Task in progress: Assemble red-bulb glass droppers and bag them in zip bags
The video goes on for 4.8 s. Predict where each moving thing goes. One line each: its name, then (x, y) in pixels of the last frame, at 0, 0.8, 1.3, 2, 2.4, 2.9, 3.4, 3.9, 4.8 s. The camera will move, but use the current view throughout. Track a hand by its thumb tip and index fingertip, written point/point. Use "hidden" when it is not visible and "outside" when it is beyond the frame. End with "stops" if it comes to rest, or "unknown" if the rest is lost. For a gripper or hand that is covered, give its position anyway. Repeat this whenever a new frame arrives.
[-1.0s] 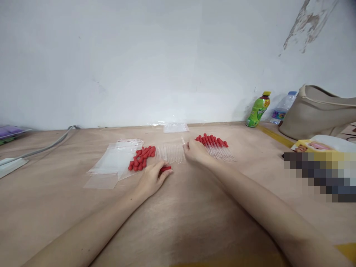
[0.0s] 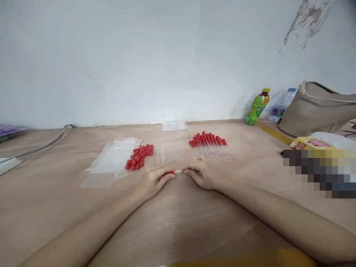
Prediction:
red rubber bulb: (171, 173) (170, 174) (170, 176) (204, 137) hidden hidden hidden hidden hidden
clear glass dropper tube: (180, 171) (182, 172) (182, 174) (210, 145) hidden hidden hidden hidden hidden
red rubber bulb: hidden hidden hidden hidden hidden hidden hidden (146, 152) (173, 168)
clear glass dropper tube: hidden hidden hidden hidden hidden hidden (179, 152) (184, 155) (184, 167)
left hand: (173, 176)/(175, 173) (175, 177)/(176, 175) (175, 179)/(176, 176) (171, 173)/(173, 172) (171, 173)/(173, 172) (163, 165)/(163, 166) (147, 153)/(151, 146) (151, 154)/(152, 152) (172, 170)/(172, 166)
right hand: (186, 170)/(181, 172) (189, 172)/(188, 175) (185, 174)/(190, 181) (206, 141)/(208, 148) (196, 144)/(199, 149) (180, 148)/(184, 150) (180, 148)/(183, 152) (187, 158)/(187, 159) (192, 170)/(188, 169)

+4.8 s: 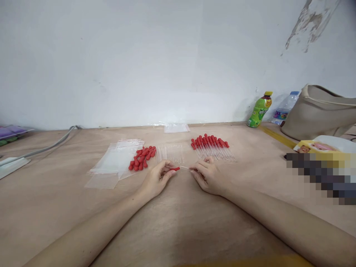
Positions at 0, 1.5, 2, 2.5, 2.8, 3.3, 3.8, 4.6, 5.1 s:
red rubber bulb: (175, 169) (175, 174) (177, 178) (176, 178) (173, 172) (173, 175) (172, 178) (208, 137) hidden
clear glass dropper tube: (186, 168) (185, 174) (185, 176) (186, 176) (185, 171) (185, 174) (182, 177) (213, 145) hidden
left hand: (174, 171)/(174, 167) (178, 176)/(180, 177) (179, 178)/(182, 181) (179, 181)/(182, 180) (177, 176)/(178, 168) (179, 178)/(180, 172) (178, 181)/(180, 168) (175, 181)/(182, 174) (175, 181)/(182, 173)
right hand: (194, 171)/(190, 171) (194, 174)/(189, 176) (195, 174)/(190, 177) (191, 176)/(192, 181) (191, 174)/(188, 173) (190, 173)/(190, 177) (186, 175)/(189, 181) (211, 142)/(208, 142) (197, 148)/(198, 149)

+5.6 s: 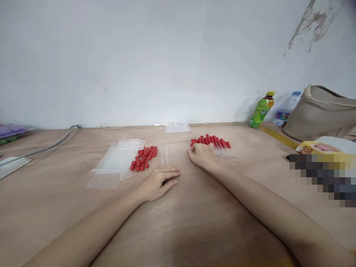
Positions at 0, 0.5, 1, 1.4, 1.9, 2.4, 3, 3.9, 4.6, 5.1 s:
red rubber bulb: hidden hidden (141, 154) (139, 154) (173, 173) (176, 169) (179, 176) (175, 175) (186, 156) (194, 144)
clear glass dropper tube: hidden (182, 155) (190, 156) (190, 161) (191, 164) (187, 169) (187, 175) (186, 174) (197, 159) (198, 152)
left hand: (177, 181)/(184, 174) (178, 182)/(185, 174) (148, 151)/(143, 151) (147, 151)/(144, 153) (175, 174)/(175, 169) (178, 171)/(179, 172) (180, 176)/(183, 178) (179, 177)/(181, 176) (176, 174)/(177, 165) (176, 175)/(177, 172)
right hand: (190, 149)/(193, 152) (185, 151)/(187, 153) (195, 159)/(192, 156) (196, 164)/(191, 162) (198, 166)/(197, 167) (193, 172)/(191, 172) (192, 175)/(191, 179) (192, 173)/(191, 176) (200, 159)/(200, 164) (200, 149)/(202, 151)

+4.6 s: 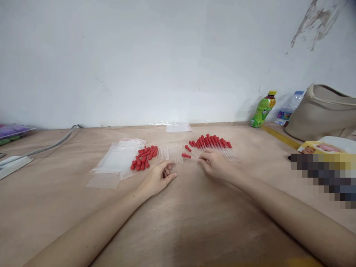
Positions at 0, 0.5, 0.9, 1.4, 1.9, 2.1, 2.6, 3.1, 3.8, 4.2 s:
red rubber bulb: (186, 156) (195, 144) hidden hidden hidden hidden hidden hidden hidden hidden
red rubber bulb: hidden hidden hidden hidden (144, 157) (145, 157) (174, 174) (175, 169) (177, 176) (175, 173)
clear glass dropper tube: hidden hidden hidden (180, 154) (188, 151) (194, 156) (190, 166) (186, 170) (186, 176) (186, 172)
left hand: (176, 174)/(177, 165) (176, 174)/(178, 172) (176, 174)/(178, 172) (159, 158)/(158, 157) (152, 156)/(148, 157) (154, 155)/(152, 156) (177, 174)/(179, 175) (177, 171)/(178, 172) (180, 178)/(181, 179) (179, 176)/(181, 174)
right hand: (200, 159)/(201, 163) (200, 149)/(202, 151) (196, 147)/(202, 151) (182, 151)/(184, 152) (190, 154)/(193, 155) (199, 161)/(200, 162) (196, 168)/(195, 169) (192, 172)/(191, 173) (192, 176)/(191, 179) (194, 173)/(192, 173)

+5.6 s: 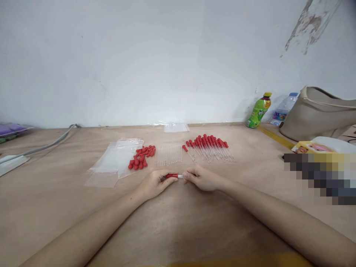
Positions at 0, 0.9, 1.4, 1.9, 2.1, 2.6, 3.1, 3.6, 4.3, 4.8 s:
red rubber bulb: (172, 176) (192, 143) hidden hidden hidden hidden hidden hidden hidden hidden
clear glass dropper tube: (182, 176) (195, 152) hidden hidden hidden hidden hidden hidden hidden hidden
red rubber bulb: hidden hidden hidden hidden (145, 154) (149, 150) (170, 175) (173, 169) (174, 173) (173, 175)
clear glass dropper tube: hidden hidden hidden (183, 148) (187, 153) (191, 160) (189, 163) (183, 171) (183, 172) (185, 174)
left hand: (175, 178)/(178, 175) (173, 175)/(176, 172) (173, 175)/(175, 172) (160, 160)/(158, 161) (151, 154)/(149, 153) (154, 150)/(150, 153) (174, 177)/(170, 177) (174, 171)/(177, 171) (177, 176)/(179, 175) (177, 177)/(179, 176)
right hand: (185, 175)/(186, 185) (194, 147)/(200, 151) (182, 150)/(185, 152) (184, 148)/(186, 151) (190, 155)/(191, 157) (195, 164)/(193, 164) (195, 165)/(193, 166) (190, 174)/(188, 173) (190, 173)/(188, 175) (191, 173)/(188, 176)

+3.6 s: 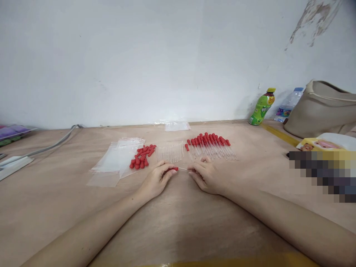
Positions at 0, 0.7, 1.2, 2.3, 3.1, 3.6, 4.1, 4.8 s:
red rubber bulb: (174, 168) (175, 173) (174, 175) (197, 141) hidden hidden hidden hidden
clear glass dropper tube: (185, 170) (185, 171) (186, 173) (200, 150) hidden hidden hidden hidden
clear glass dropper tube: hidden hidden hidden hidden hidden (184, 149) (183, 143) (183, 160)
left hand: (175, 170)/(179, 171) (178, 175)/(180, 174) (178, 176)/(180, 175) (175, 174)/(177, 170) (175, 175)/(177, 171) (176, 174)/(178, 171) (163, 159)/(162, 162) (147, 142)/(142, 147)
right hand: (192, 173)/(189, 172) (192, 172)/(189, 174) (192, 173)/(190, 175) (200, 144)/(203, 148) (199, 141)/(200, 142) (187, 144)/(190, 145) (186, 146)/(188, 146) (192, 163)/(186, 162)

